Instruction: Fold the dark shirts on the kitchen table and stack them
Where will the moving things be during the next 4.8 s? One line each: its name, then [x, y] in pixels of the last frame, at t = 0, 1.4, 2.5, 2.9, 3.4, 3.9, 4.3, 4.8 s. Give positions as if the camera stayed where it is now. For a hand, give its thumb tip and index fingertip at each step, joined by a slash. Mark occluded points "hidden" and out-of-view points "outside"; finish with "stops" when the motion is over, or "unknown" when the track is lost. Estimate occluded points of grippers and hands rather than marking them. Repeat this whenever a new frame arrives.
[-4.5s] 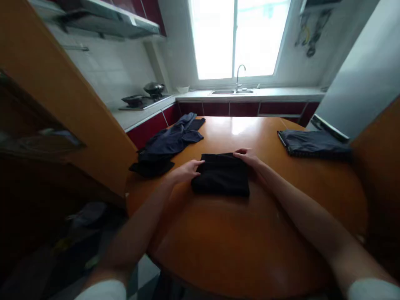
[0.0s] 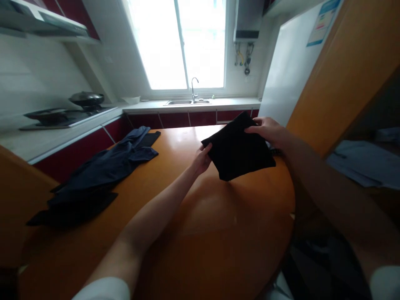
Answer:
folded black garment: [239, 148] [262, 130] [254, 141] [257, 142] stops
left hand: [212, 144]/[213, 143] [244, 124]/[243, 122] [241, 135]/[238, 129] [249, 142]/[246, 136] [256, 158]/[255, 146] [215, 161]/[213, 154] [191, 168]/[190, 161] [191, 169]/[192, 163]
right hand: [244, 132]/[245, 127] [270, 123]/[269, 123] [253, 133]/[254, 130] [256, 134]/[256, 133] [260, 142]/[261, 140] [222, 163]/[223, 153] [200, 164]/[202, 158] [206, 165]/[207, 161]

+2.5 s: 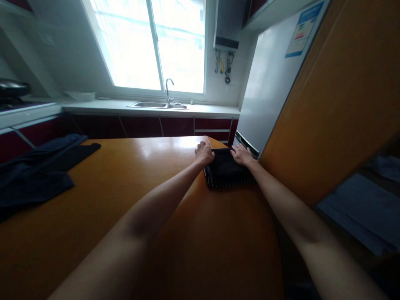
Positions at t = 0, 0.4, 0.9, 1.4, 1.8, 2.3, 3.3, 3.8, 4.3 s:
navy button-up shirt: [34, 172] [34, 172] [34, 172] [34, 172] [34, 172] [34, 172] [34, 172] [27, 194] [37, 196]
left hand: [216, 153]/[212, 146] [225, 163]/[222, 154] [232, 189]/[231, 171] [175, 195]/[174, 182] [132, 209]/[136, 195] [132, 213]/[138, 199] [63, 212]/[67, 205] [58, 211]/[56, 206] [88, 208]/[87, 202]
right hand: [231, 151]/[232, 147] [234, 152]/[234, 150] [237, 164]/[239, 161] [182, 200]/[187, 182] [150, 202]/[157, 188] [160, 202]/[164, 192] [164, 201]/[168, 192] stops

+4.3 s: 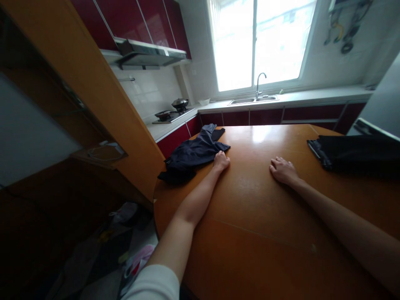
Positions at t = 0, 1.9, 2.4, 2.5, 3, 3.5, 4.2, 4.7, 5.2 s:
navy button-up shirt: [198, 150] [239, 145] [247, 152] [244, 153] [262, 135] [248, 181] [250, 189] [246, 194] [244, 195]
left hand: [227, 157]/[225, 155] [250, 135]/[249, 130] unknown
right hand: [270, 166]/[271, 162] [267, 163]/[270, 156] [266, 163]/[266, 158] [265, 164]/[264, 161] [304, 118]/[297, 113] [308, 191]/[307, 192] [273, 160]/[270, 158] [304, 167]/[300, 169] [249, 156]/[254, 155]

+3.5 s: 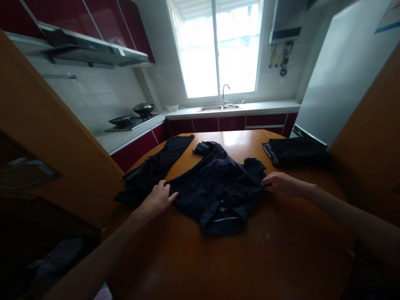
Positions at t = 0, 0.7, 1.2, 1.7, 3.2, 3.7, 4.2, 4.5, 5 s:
navy button-up shirt: [217, 187] [221, 195] [217, 201] [215, 202] [227, 189] [233, 201] [225, 202] stops
left hand: [176, 193]/[171, 194] [205, 160]/[206, 157] [189, 170]/[187, 171] [207, 155]/[202, 153] [178, 188]/[182, 188] [188, 188]/[198, 179] [196, 191]/[200, 181] [185, 195]/[188, 184] [219, 164]/[219, 158]
right hand: [264, 189]/[264, 190] [238, 165]/[235, 163] [261, 168]/[259, 170] [216, 163]/[221, 162] [286, 189]/[278, 187] [264, 179]/[261, 175] [253, 186]/[252, 175] [244, 187]/[245, 176] [233, 166]/[234, 158]

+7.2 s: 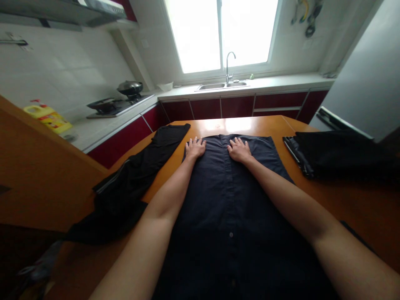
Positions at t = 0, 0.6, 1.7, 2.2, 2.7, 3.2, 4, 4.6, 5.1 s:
left hand: [205, 141]/[201, 138] [228, 146]/[226, 140] unknown
right hand: [228, 145]/[230, 141] [230, 146]/[230, 140] [251, 141]/[255, 134] [257, 139]/[263, 134] [227, 146]/[226, 139] [233, 138]/[232, 131] [225, 154]/[223, 147] stops

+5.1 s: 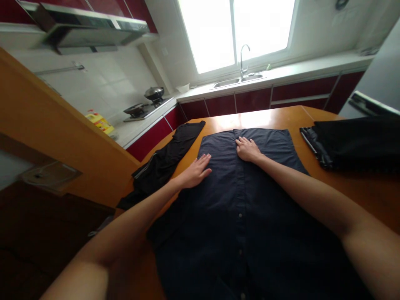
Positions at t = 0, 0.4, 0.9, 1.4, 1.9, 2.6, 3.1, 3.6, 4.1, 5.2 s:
left hand: [210, 169]/[212, 157] [210, 165]/[206, 155] [233, 147]/[233, 140] [234, 147]/[233, 140] [216, 138]/[218, 133] [217, 137]/[218, 133] [218, 136]/[220, 134] [242, 153]/[245, 147] outside outside
right hand: [238, 146]/[236, 140] [238, 146]/[238, 137] [236, 155]/[233, 146] [249, 142]/[247, 134] [232, 139]/[231, 134] [259, 160]/[256, 150] [245, 180]/[242, 166] [257, 226]/[242, 207] outside outside

